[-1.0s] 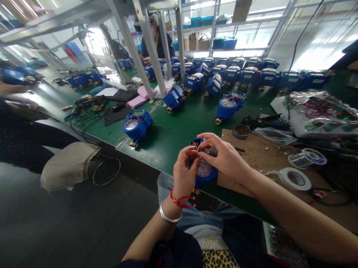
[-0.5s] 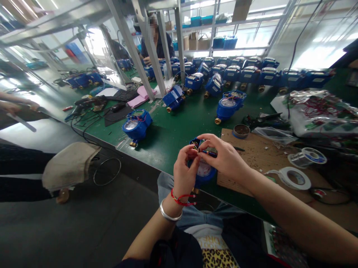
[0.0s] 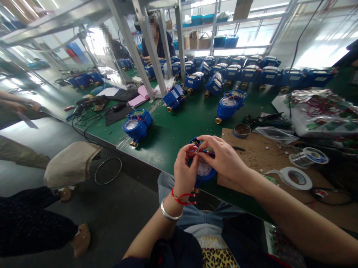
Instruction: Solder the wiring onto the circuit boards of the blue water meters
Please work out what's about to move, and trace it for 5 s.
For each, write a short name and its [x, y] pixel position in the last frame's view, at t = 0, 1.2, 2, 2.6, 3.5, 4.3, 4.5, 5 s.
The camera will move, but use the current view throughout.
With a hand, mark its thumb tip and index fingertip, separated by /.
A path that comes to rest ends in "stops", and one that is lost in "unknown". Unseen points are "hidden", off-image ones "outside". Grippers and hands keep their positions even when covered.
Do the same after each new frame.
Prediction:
round tin of soldering flux: [242, 131] [242, 131] [242, 131] [242, 131] [240, 130] [222, 151] [217, 154] [225, 146]
left hand: [198, 155]/[195, 147] [198, 153]/[199, 152] [193, 153]/[192, 153] [193, 150]/[193, 150] [198, 158]/[199, 158] [204, 154]/[204, 156] [204, 153]/[206, 155] [200, 154]/[201, 156]
right hand: [200, 153]/[197, 141] [203, 147]/[204, 149] [196, 147]/[192, 145] [203, 148]/[197, 146] [236, 136]/[250, 120] [224, 160]/[223, 135] [222, 161]/[217, 142] [226, 154]/[226, 131]

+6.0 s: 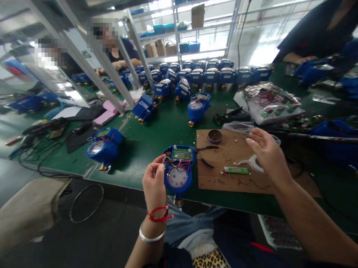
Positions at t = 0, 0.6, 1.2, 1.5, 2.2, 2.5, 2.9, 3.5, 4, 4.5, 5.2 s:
black soldering iron: [319, 138] [348, 140] outside [343, 154] [284, 160] [284, 160] [256, 158] [202, 154] [201, 155] [199, 157] [203, 155]
right hand: [249, 140]/[255, 130] [310, 141]/[320, 139] [344, 138]/[345, 135] [319, 145]/[335, 145] [263, 155]/[262, 149] [263, 155]/[261, 149] unknown

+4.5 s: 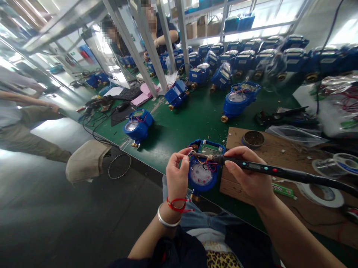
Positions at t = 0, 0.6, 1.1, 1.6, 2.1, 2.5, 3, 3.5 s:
black soldering iron: [243, 164] [248, 163] [254, 160] [248, 162] [241, 165] [244, 165] [247, 164] [250, 163]
right hand: [224, 161]/[225, 158] [231, 160]/[232, 156] [240, 157]/[241, 152] unknown

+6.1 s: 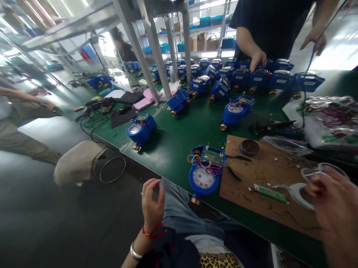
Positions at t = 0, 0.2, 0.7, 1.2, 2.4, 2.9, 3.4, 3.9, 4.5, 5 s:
blue water meter with open top: [205, 171] [205, 171] [205, 171] [205, 171] [205, 171] [205, 171] [206, 170] [166, 140] [159, 133] [161, 132]
left hand: [162, 188]/[161, 182] [187, 176]/[187, 170] [197, 161]/[197, 162] [199, 159]/[198, 160] [197, 155]/[195, 158] [194, 165]/[186, 153] [197, 174]/[190, 162] [160, 139]/[160, 139] [152, 131]/[154, 131] [154, 144]/[146, 141]
right hand: [305, 174]/[307, 167] [241, 171]/[238, 164] [218, 191]/[215, 180] [215, 191]/[211, 181] [214, 191]/[212, 181] [215, 192]/[211, 181] [216, 190]/[218, 184] [214, 192]/[214, 185] [212, 193]/[211, 190] [212, 194]/[211, 194]

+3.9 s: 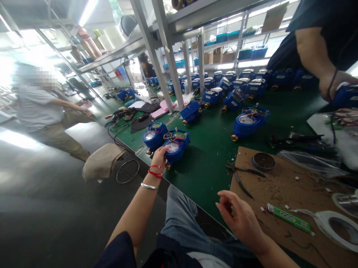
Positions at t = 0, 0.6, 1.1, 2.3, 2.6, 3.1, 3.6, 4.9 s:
blue water meter with open top: [175, 147] [170, 140] stops
blue water meter with open top: [249, 122] [249, 122] [249, 122] [237, 126] [212, 147] [211, 174] stops
green circuit board in blue holder: hidden hidden [263, 112] [252, 115] [226, 137] [217, 165] [219, 163] [220, 161]
left hand: [170, 146]/[170, 146] [163, 138]/[165, 138] [164, 150]/[158, 147] [242, 132]/[225, 119] [217, 158]/[198, 142] [213, 198]/[198, 175] [209, 181]/[209, 178] [211, 180]/[212, 177]
right hand: [219, 204]/[219, 197] [216, 205]/[215, 202] [216, 206]/[215, 206] [212, 202]/[211, 204] [216, 200]/[213, 201] [227, 178]/[225, 166] stops

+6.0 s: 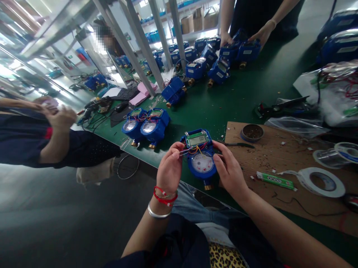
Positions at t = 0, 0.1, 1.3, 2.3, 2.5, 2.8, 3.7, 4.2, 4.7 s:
green circuit board in blue holder: [197, 139] [197, 139] [200, 139] [192, 132] [194, 133] [202, 130] [212, 129] stops
left hand: [179, 153]/[178, 159] [177, 151]/[178, 158] [196, 149]/[192, 131] [183, 139]/[179, 123] [190, 141]/[184, 122] [199, 147]/[199, 123] [197, 163]/[200, 161] [197, 167]/[200, 165] [199, 168]/[202, 166]
right hand: [215, 157]/[212, 143] [215, 157]/[212, 143] [216, 157]/[213, 143] [216, 157]/[213, 143] [223, 145]/[215, 135] [207, 131]/[203, 126] [217, 132]/[219, 133] [218, 133]/[218, 134] [218, 133]/[216, 134]

